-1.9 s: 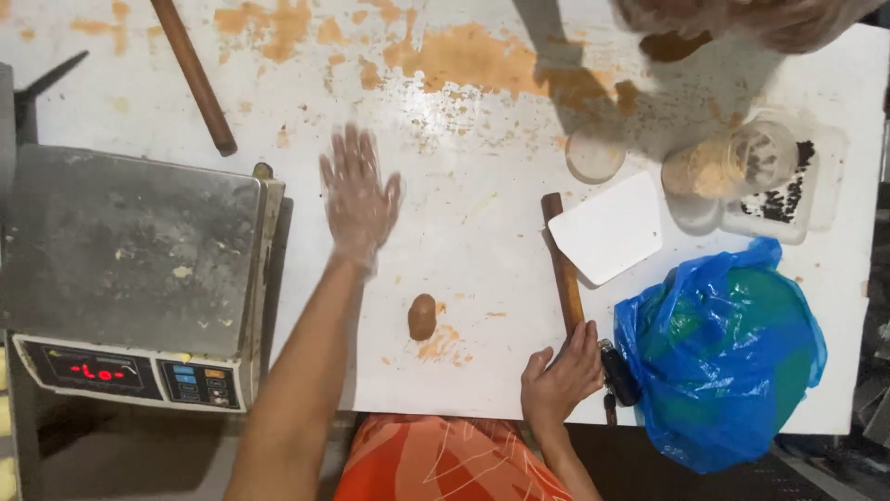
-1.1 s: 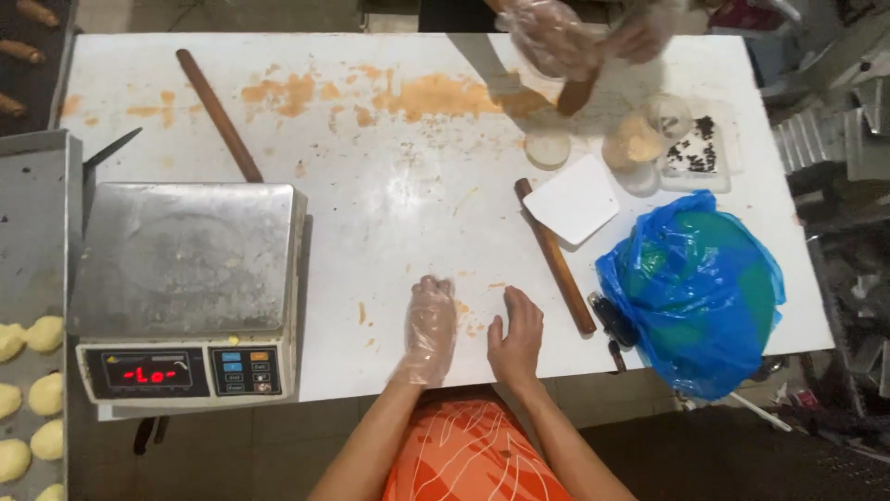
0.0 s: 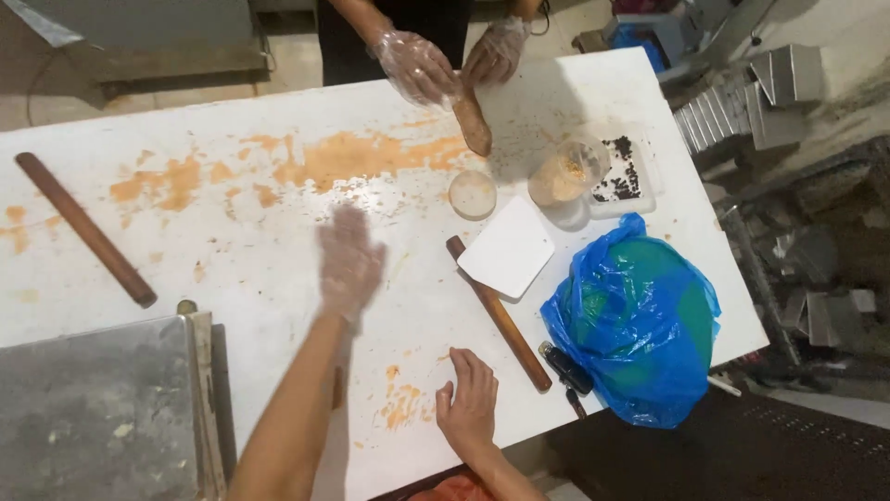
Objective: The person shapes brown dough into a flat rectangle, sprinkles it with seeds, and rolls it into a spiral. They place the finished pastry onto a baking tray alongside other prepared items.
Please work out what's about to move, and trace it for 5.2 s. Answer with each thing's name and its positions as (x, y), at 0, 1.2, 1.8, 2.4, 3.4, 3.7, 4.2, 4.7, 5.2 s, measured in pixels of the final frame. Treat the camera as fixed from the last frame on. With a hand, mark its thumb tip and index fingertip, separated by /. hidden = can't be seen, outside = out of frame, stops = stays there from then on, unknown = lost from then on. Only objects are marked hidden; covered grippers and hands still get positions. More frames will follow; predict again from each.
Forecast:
brown dough piece: (338, 387) (338, 387) (361, 365) (359, 385) (366, 334) stops
wooden rolling pin: (499, 315) (499, 315) (499, 315) (449, 330) (370, 298) (368, 284) (360, 272) (380, 331) (389, 403)
left hand: (375, 248)/(352, 213) (337, 272)/(338, 257) (364, 352)/(358, 342) (391, 399)/(372, 350) (338, 301)/(309, 276) (337, 275)/(311, 249) (341, 303)/(318, 271) (343, 306)/(314, 277) (359, 440)/(339, 402)
right hand: (448, 388)/(451, 356) (446, 334)/(443, 316) (390, 328)/(382, 325) (480, 378)/(482, 356) (385, 289)/(386, 262) (385, 269)/(385, 239) (392, 284)/(385, 256) (392, 297)/(395, 264) (416, 424)/(416, 382)

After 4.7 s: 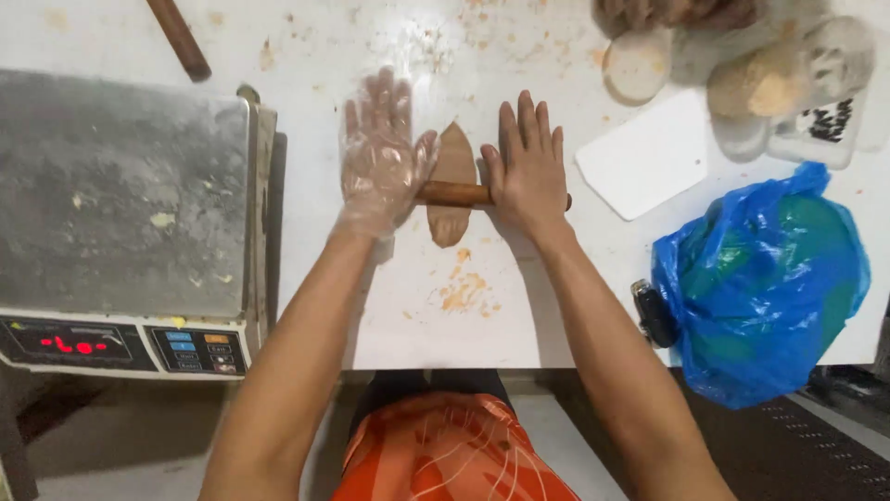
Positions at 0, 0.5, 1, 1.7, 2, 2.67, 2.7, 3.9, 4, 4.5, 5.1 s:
brown dough piece: (449, 178) (449, 178) (449, 178) (449, 178) (449, 178) (449, 178) (449, 178) (451, 228) (450, 231) (450, 267) (454, 296)
wooden rolling pin: (458, 195) (447, 293) (452, 212) (452, 137) (458, 90) (572, 204) (580, 211) (599, 300) stops
left hand: (431, 148)/(404, 97) (410, 307)/(396, 260) (419, 161)/(395, 110) (416, 94)/(384, 39) (428, 116)/(392, 72) (434, 139)/(430, 103) (435, 138)/(433, 105) (450, 173)/(448, 176) (454, 179)/(450, 175) (452, 257)/(451, 241) (451, 305)/(452, 290)
right hand: (491, 157)/(507, 115) (473, 310)/(489, 268) (487, 177)/(506, 130) (494, 112)/(505, 62) (491, 126)/(494, 83) (546, 268)/(596, 221) (545, 254)/(589, 208) (468, 179)/(476, 143) (472, 184)/(473, 170) (485, 243)/(477, 235) (483, 287)/(474, 277)

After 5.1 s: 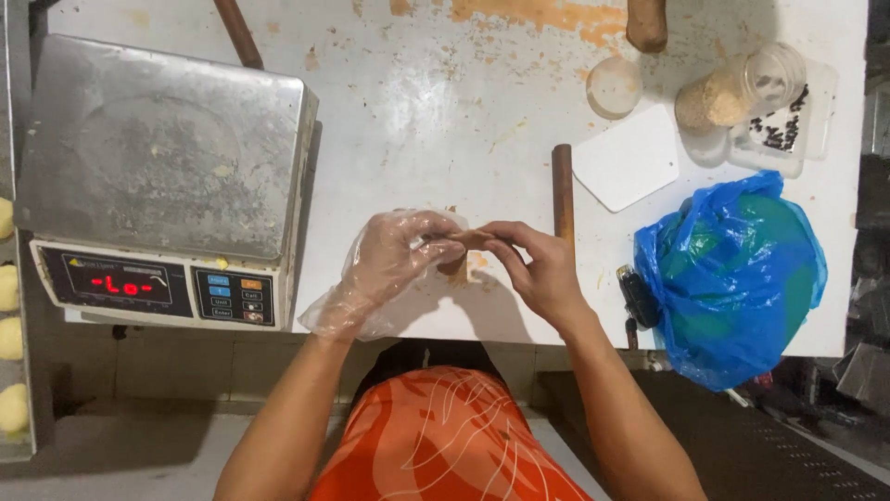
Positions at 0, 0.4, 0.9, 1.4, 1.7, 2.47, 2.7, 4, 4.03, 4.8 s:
brown dough piece: (463, 246) (477, 288) (476, 288) (475, 201) (453, 194) (446, 200) (449, 202) (451, 215) stops
left hand: (462, 245)/(463, 234) (462, 309)/(463, 290) (439, 304)/(453, 283) (429, 201)/(431, 199) (427, 232)/(425, 230) (425, 248)/(426, 247) (422, 251)/(424, 249) (420, 287)/(419, 255) (419, 287)/(418, 256) (433, 305)/(439, 291)
right hand: (487, 239)/(479, 230) (505, 294)/(496, 276) (509, 313)/(505, 304) (506, 211)/(506, 202) (473, 236)/(473, 227) (461, 252)/(460, 245) (462, 255)/(461, 247) (454, 292)/(462, 259) (454, 293)/(463, 261) (443, 300)/(440, 284)

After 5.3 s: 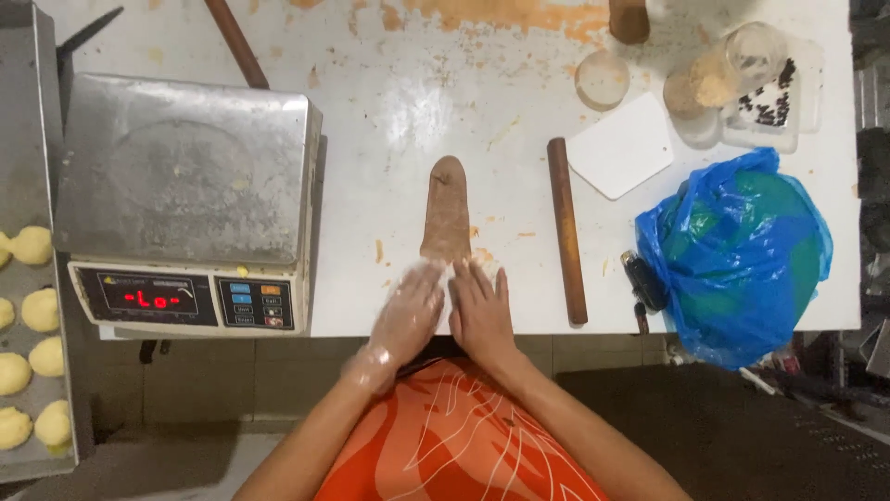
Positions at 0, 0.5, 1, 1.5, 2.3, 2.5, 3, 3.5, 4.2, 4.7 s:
left hand: (444, 307)/(446, 293) (419, 229)/(422, 226) (444, 165)/(440, 166) (423, 151)/(424, 148) (437, 199)/(437, 160) (435, 227)/(433, 188) (428, 265)/(430, 220) (432, 231)/(429, 186) (444, 223)/(441, 179) (440, 293)/(433, 250)
right hand: (456, 306)/(452, 282) (480, 223)/(477, 208) (458, 176)/(465, 165) (474, 154)/(472, 158) (462, 190)/(456, 160) (461, 215)/(458, 182) (461, 252)/(464, 215) (454, 222)/(456, 188) (468, 216)/(458, 182) (457, 288)/(468, 251)

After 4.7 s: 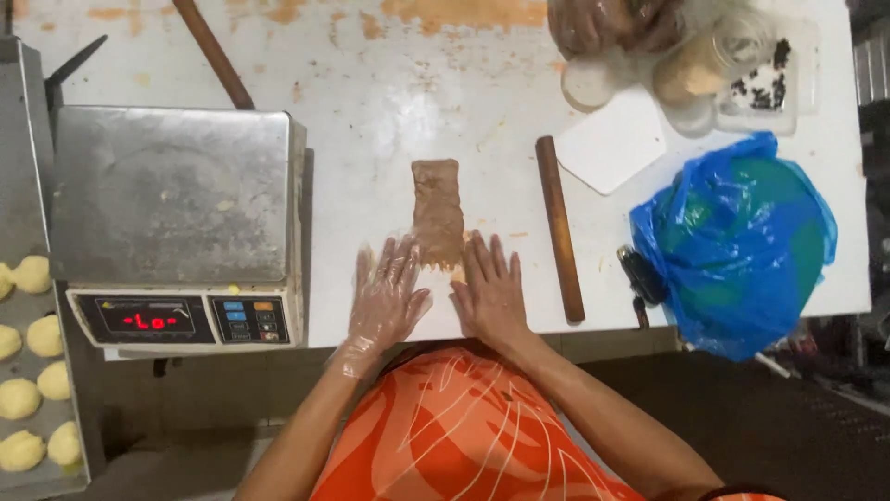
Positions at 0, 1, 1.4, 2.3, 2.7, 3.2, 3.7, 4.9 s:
left hand: (432, 294)/(423, 250) (452, 312)/(440, 270) (453, 261)/(429, 219) (482, 199)/(469, 155) (485, 198)/(470, 153) (524, 138)/(502, 117) (597, 19)/(602, 35) (628, 32)/(612, 14)
right hand: (449, 288)/(460, 249) (466, 304)/(468, 270) (496, 284)/(497, 255) (517, 258)/(505, 234) (516, 258)/(505, 233) (612, 150)/(601, 141) (624, 37)/(626, 38) (641, 21)/(642, 20)

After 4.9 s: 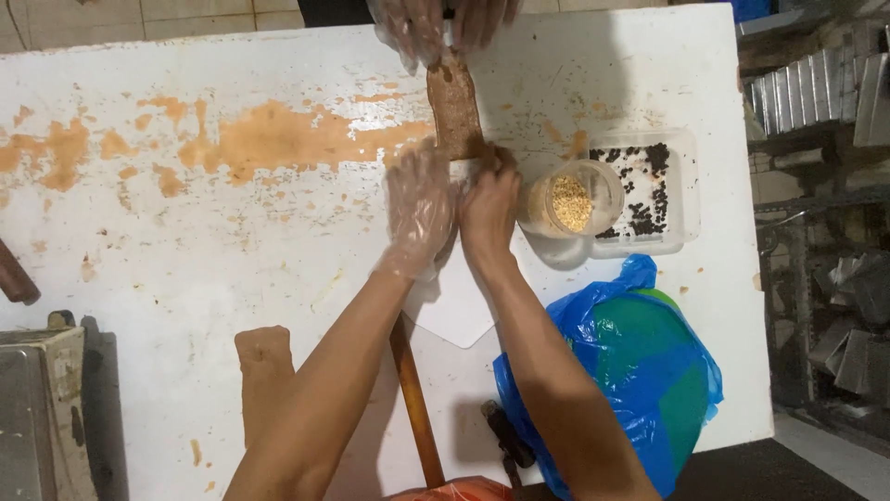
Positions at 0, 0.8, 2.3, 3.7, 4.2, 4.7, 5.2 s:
clear plastic tub of dark chips: (636, 195) (636, 195) (636, 195) (655, 229) (639, 221) stops
left hand: (462, 184)/(447, 159) (462, 176)/(448, 138) (476, 206)/(482, 177) (406, 446)/(412, 404) (337, 457)/(338, 430) (158, 496)/(147, 477) (179, 461)/(169, 448)
right hand: (474, 174)/(484, 161) (476, 184)/(487, 130) (509, 263)/(500, 243) (703, 236)/(740, 214) (605, 226)/(607, 212) (596, 275)/(601, 256) (248, 374)/(255, 353)

